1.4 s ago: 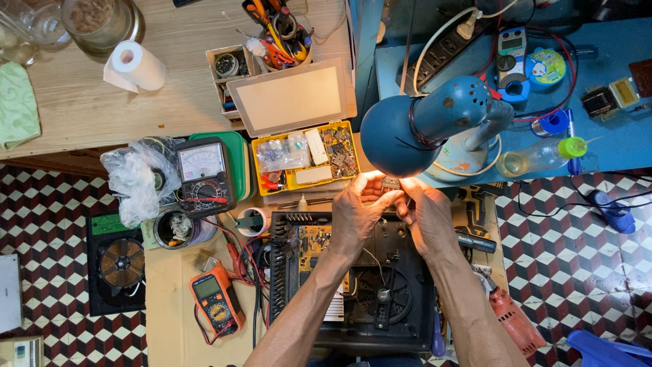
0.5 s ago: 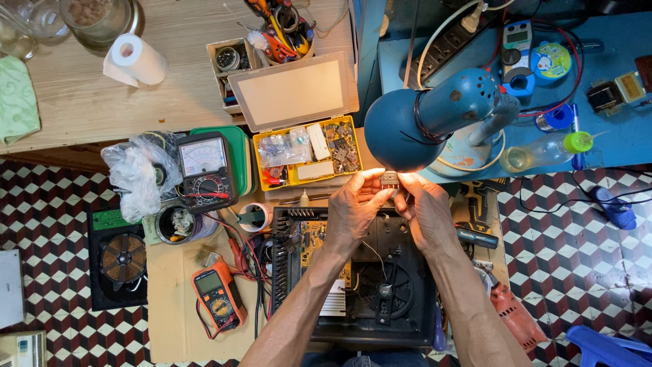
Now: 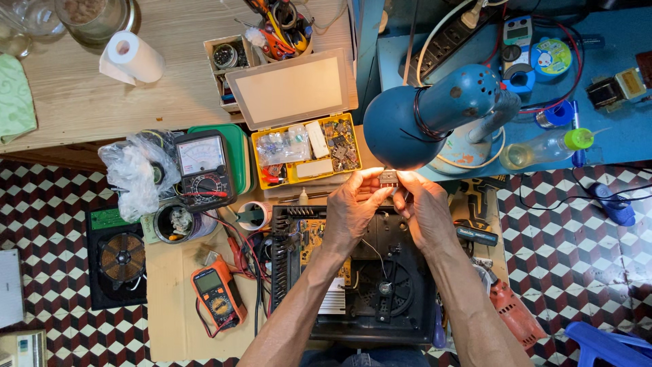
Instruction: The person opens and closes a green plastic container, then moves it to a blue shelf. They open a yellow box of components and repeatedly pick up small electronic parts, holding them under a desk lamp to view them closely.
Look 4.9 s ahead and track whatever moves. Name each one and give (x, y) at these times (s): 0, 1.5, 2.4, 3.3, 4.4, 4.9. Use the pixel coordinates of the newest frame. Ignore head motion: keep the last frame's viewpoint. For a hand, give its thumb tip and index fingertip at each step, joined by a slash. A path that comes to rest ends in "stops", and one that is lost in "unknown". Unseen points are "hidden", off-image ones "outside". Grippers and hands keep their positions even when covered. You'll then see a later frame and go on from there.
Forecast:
small dark multi-pin component: (388, 178) (388, 181) (401, 179) (394, 179) hidden hidden
small dark multi-pin component: hidden hidden hidden hidden (362, 159) (384, 176)
bunch of black electronic components: hidden hidden (411, 206) (416, 206) (398, 195) (401, 199)
left hand: (390, 191)/(381, 172) (391, 193)/(382, 175) (337, 163)/(335, 149) (345, 151)/(338, 135) (349, 162)/(355, 164) (368, 178)/(379, 178)
right hand: (403, 173)/(395, 178) (403, 176)/(395, 180) (412, 185)/(405, 191) (410, 180)/(404, 190) (395, 174)/(386, 174) (396, 178)/(393, 182)

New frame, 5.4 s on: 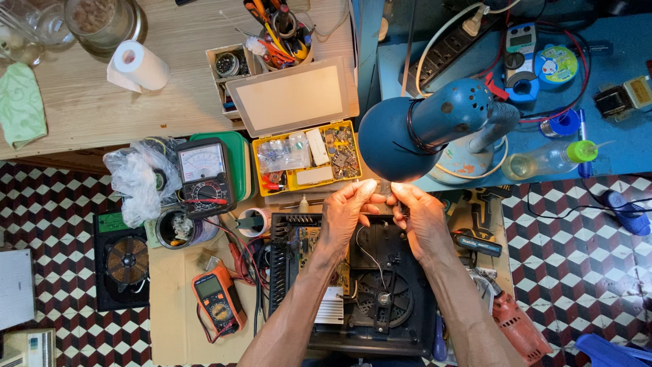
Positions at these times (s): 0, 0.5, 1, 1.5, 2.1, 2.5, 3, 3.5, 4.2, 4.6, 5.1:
left hand: (370, 185)/(377, 185) (385, 196)/(377, 174) (387, 198)/(379, 181) (395, 193)/(385, 177) stops
right hand: (398, 186)/(393, 190) (404, 182)/(399, 177) (405, 181)/(399, 179) (402, 180)/(396, 181) stops

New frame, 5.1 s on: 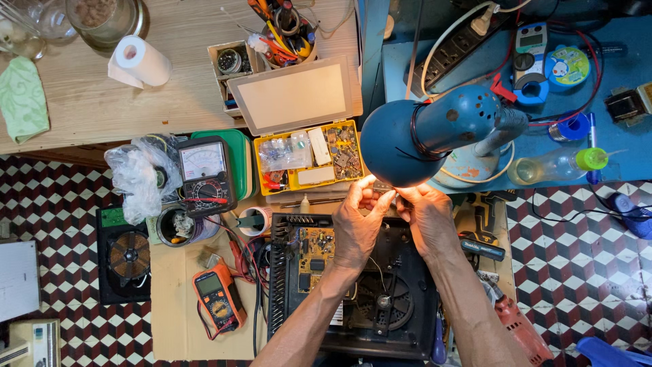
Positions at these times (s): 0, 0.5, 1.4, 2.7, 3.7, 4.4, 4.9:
small dark multi-pin component: (381, 186) (381, 186) (381, 185) (390, 194) (390, 195) (389, 197) hidden
small dark multi-pin component: hidden hidden hidden hidden hidden (332, 151) (349, 187)
bunch of black electronic components: (404, 203) (405, 203) (403, 202) (400, 219) (396, 221) (399, 221) (395, 230)
left hand: (392, 195)/(378, 177) (393, 195)/(379, 178) (390, 195)/(378, 177) (340, 165)/(343, 154) (345, 160)/(330, 130) (332, 153)/(335, 141) (346, 191)/(347, 177)
right hand: (400, 184)/(395, 185) (399, 184)/(396, 183) (398, 184)/(394, 185) (403, 201)/(394, 208) (399, 205)/(390, 212) (402, 204)/(392, 210) (394, 210)/(387, 214)

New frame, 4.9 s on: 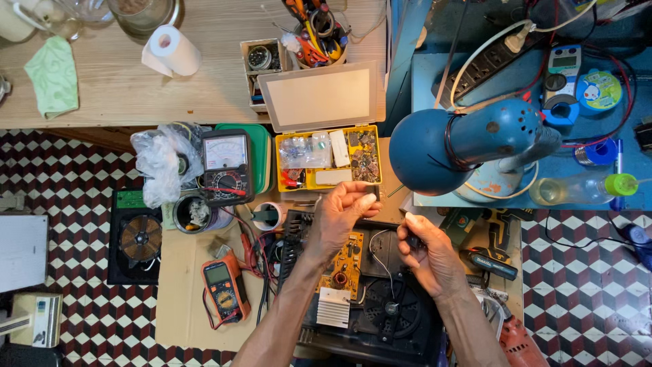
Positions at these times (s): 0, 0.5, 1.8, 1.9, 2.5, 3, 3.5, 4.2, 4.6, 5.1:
small dark multi-pin component: (372, 193) (386, 222) (407, 194) stops
bunch of black electronic components: (414, 241) (442, 291) (430, 223) stops
left hand: (369, 197)/(370, 183) (377, 227)/(380, 207) (394, 193)/(401, 182) stops
right hand: (414, 220)/(406, 224) (436, 263)/(429, 258) (421, 195)/(418, 203) stops

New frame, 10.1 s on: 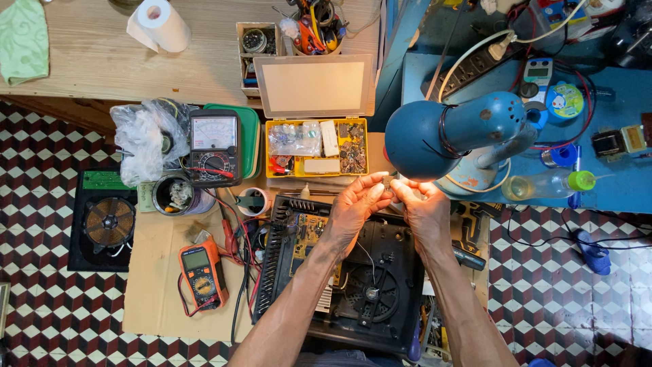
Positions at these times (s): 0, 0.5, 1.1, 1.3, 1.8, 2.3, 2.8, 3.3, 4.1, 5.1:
small dark multi-pin component: (389, 180) (385, 186) (390, 184) (391, 191) (400, 197) (409, 213) (412, 239) hidden hidden hidden
small dark multi-pin component: hidden hidden hidden hidden hidden hidden (348, 148) (358, 197) (388, 241) (402, 185)
bunch of black electronic components: (403, 210) (400, 213) (403, 213) (404, 220) (413, 220) (421, 238) (427, 271) (429, 317) (448, 312) (435, 244)
left hand: (380, 188)/(386, 177) (388, 201)/(374, 168) (372, 187)/(361, 163) (348, 154)/(345, 143) (348, 140)/(342, 127) (350, 136)/(347, 130) (350, 151)/(346, 142) (348, 201)/(355, 189) (376, 239)/(377, 228) (394, 186)/(393, 179)
right hand: (395, 184)/(396, 185) (393, 187)/(389, 205) (398, 188)/(390, 197) (399, 191)/(394, 210) (410, 197)/(403, 215) (421, 215)/(412, 227) (430, 251)/(422, 257) (438, 302)/(427, 299) (454, 293)/(440, 294) (433, 221)/(423, 206)

